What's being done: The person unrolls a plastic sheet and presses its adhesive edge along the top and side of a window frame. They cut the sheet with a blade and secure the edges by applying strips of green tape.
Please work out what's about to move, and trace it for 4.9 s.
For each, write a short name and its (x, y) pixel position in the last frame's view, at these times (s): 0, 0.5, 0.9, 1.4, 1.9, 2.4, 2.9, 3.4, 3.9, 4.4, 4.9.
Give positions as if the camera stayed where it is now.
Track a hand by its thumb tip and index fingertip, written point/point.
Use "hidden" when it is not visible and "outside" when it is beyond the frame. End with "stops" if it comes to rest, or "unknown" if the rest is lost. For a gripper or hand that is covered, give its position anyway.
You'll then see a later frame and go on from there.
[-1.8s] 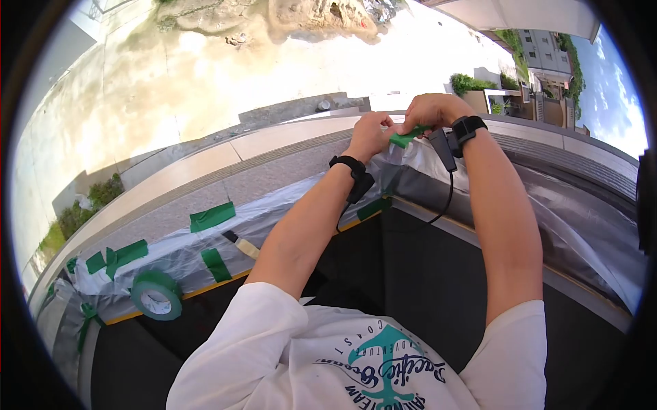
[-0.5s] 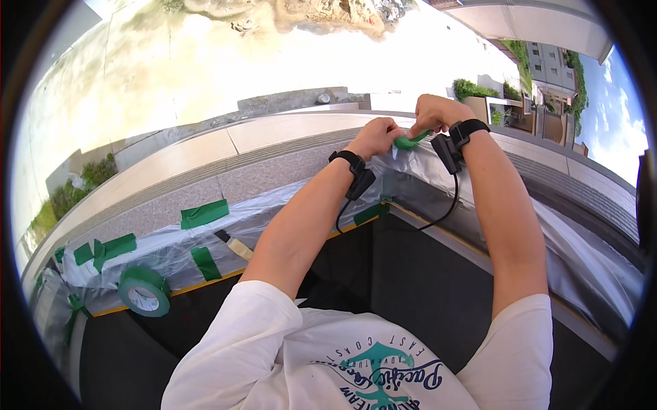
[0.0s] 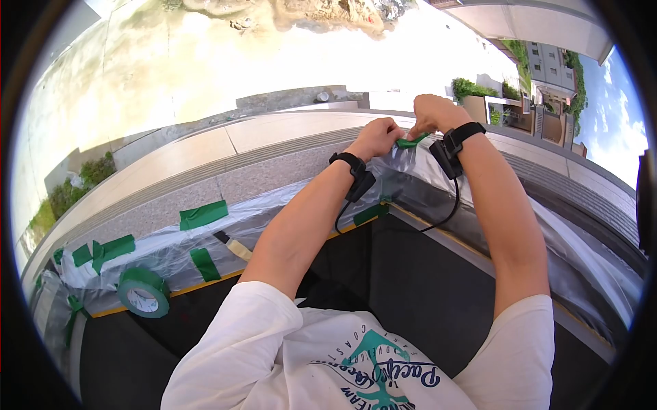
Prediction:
roll of green tape: (144, 293) (144, 293) (144, 293) (144, 293) (144, 293) (141, 292) (131, 265) (173, 322) (262, 318) (331, 306) (354, 295)
strip of green tape: (411, 140) (417, 141) (420, 142) (416, 144) (414, 152) (412, 160) (412, 160) (412, 160) hidden hidden hidden
translucent plastic sheet: (570, 256) (570, 255) (511, 238) stops
left hand: (402, 134)/(396, 136) (407, 152)/(407, 140) (401, 156)/(404, 147) (398, 158)/(404, 140) (355, 163)/(360, 134) (175, 335)/(160, 333) (166, 316)/(148, 308) (231, 388)/(221, 389) (303, 381)/(312, 383) (357, 367)/(368, 365) (383, 361)/(384, 357)
right hand: (416, 141)/(429, 124) (418, 142)/(429, 126) (435, 138)/(442, 126) (406, 130)/(417, 130) (379, 91)/(392, 107) (315, 316)/(312, 300) (262, 345)/(259, 328) (253, 404)/(246, 402) (341, 379)/(348, 376) (389, 362)/(394, 358) (403, 362)/(422, 338)

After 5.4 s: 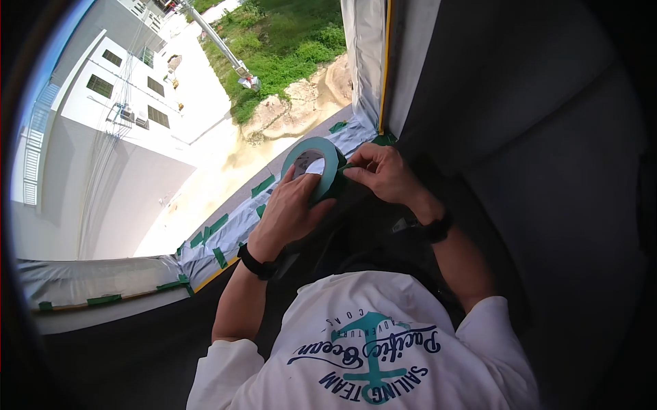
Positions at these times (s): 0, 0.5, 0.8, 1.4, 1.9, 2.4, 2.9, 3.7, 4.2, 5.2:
roll of green tape: (313, 169) (290, 206) (277, 195) (260, 154) (280, 166) (298, 209) (313, 244) (236, 264) (212, 251) (243, 221)
strip of green tape: hidden hidden hidden hidden hidden hidden hidden (406, 178) (384, 205) (396, 193)
left hand: (328, 204)/(322, 182) (313, 196)/(314, 183) (307, 188)/(306, 184) (299, 169)/(299, 172) (328, 183)/(326, 180) (332, 209)/(329, 207) (325, 231)/(324, 234) (235, 258)/(237, 246) (230, 251)/(202, 236) (267, 235)/(244, 212)
right hand: (346, 173)/(350, 168) (353, 164)/(357, 162) (361, 172)/(359, 161) (355, 170)/(353, 123) (339, 185)/(333, 174) (340, 206)/(348, 207) (339, 234)/(342, 235) (396, 180)/(399, 180) (380, 202)/(384, 204) (393, 183)/(395, 185)

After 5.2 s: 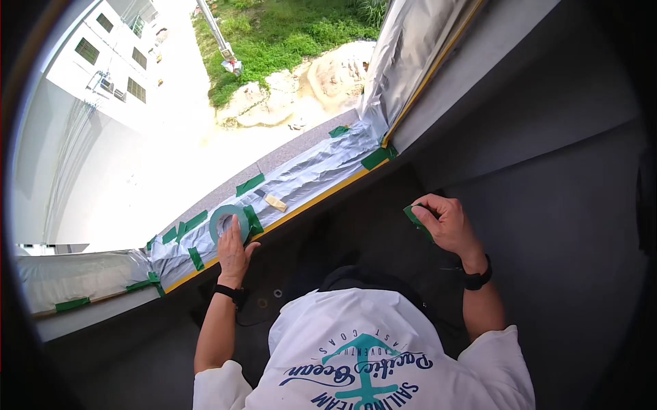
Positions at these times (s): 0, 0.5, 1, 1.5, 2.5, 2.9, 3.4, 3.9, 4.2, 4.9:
strip of green tape: (417, 219) (408, 179) (472, 180) (518, 168) (568, 172) (558, 174) (555, 178) (544, 193) (541, 188) outside
translucent plastic sheet: (416, 51) (416, 51) (416, 51) (416, 51) outside outside outside outside outside (502, 8)
left hand: (254, 242)/(233, 215) (393, 207)/(392, 176) (454, 187)/(460, 175) (494, 164)/(507, 154) outside outside outside outside outside outside
right hand: (416, 209)/(415, 211) (447, 169)/(409, 150) (501, 193)/(500, 168) (558, 219)/(529, 142) (603, 188)/(607, 177) (587, 185)/(587, 175) (587, 188)/(587, 181) (575, 196)/(575, 188) (573, 192)/(572, 184) unknown

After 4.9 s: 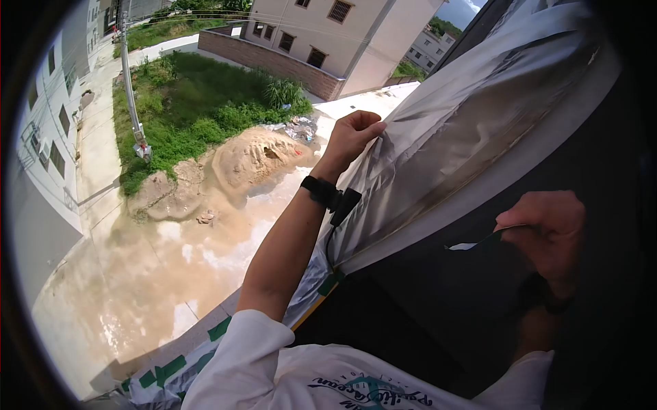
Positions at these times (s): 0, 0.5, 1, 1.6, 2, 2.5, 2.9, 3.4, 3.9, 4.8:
strip of green tape: (480, 240) (371, 107) (374, 110) (383, 112) (391, 116) (392, 120) (394, 122) (394, 127) (391, 127) hidden
translucent plastic sheet: (441, 143) (434, 170) (425, 166) (429, 174) (431, 179) (430, 183) (429, 187) (431, 187) (413, 190) (354, 198)
left hand: (381, 124)/(381, 125) (383, 131)/(388, 125) (370, 143)/(376, 123) (379, 127)/(381, 135) (384, 128)/(384, 136) (383, 130)/(382, 116) (385, 135)/(390, 116) (386, 140)/(389, 119) (385, 120)/(393, 116) (350, 137)/(339, 109)
right hand: (501, 232)/(503, 221) (374, 106)/(381, 105) (366, 98)/(381, 97) (371, 95)/(382, 93) (387, 103)/(396, 98) (396, 113)/(401, 105) (400, 114)/(401, 98) (377, 108)/(396, 112) (340, 76)/(382, 95) (490, 319)/(473, 311)

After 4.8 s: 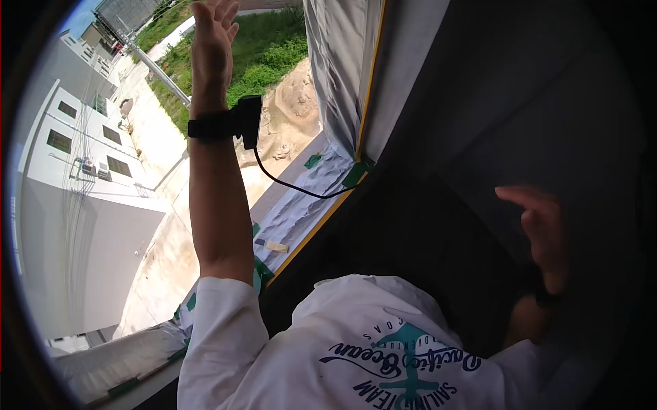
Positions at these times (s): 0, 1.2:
roll of green tape: (259, 273) (227, 284)
left hand: (192, 8)/outside (240, 295)/(230, 289)
right hand: (524, 211)/(503, 195) (410, 253)/(411, 242)

